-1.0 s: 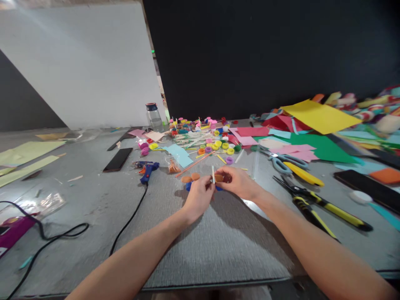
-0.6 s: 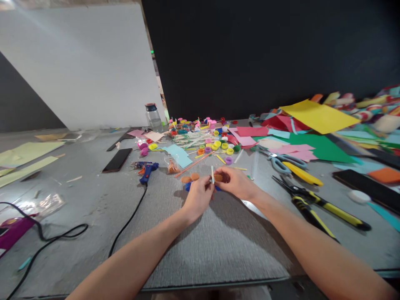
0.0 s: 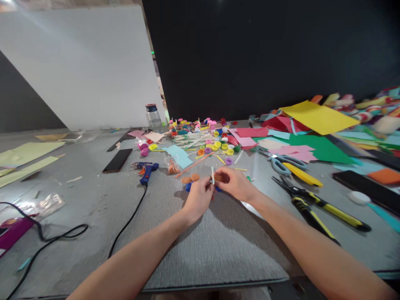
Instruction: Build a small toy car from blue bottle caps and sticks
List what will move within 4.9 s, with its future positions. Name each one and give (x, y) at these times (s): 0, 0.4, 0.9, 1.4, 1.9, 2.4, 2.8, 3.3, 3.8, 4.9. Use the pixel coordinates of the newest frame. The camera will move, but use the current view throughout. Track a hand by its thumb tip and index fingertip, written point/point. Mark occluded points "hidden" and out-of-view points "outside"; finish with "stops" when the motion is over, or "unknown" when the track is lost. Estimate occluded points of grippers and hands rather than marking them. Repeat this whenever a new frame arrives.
right hand: (215, 182)/(215, 180) (215, 182)/(215, 178) (216, 182)/(215, 177) (219, 178)/(225, 186) (221, 171)/(227, 181) (220, 182)/(220, 183) (220, 181)/(218, 182) (220, 175)/(224, 182) (216, 178)/(217, 181) (218, 176)/(228, 187)

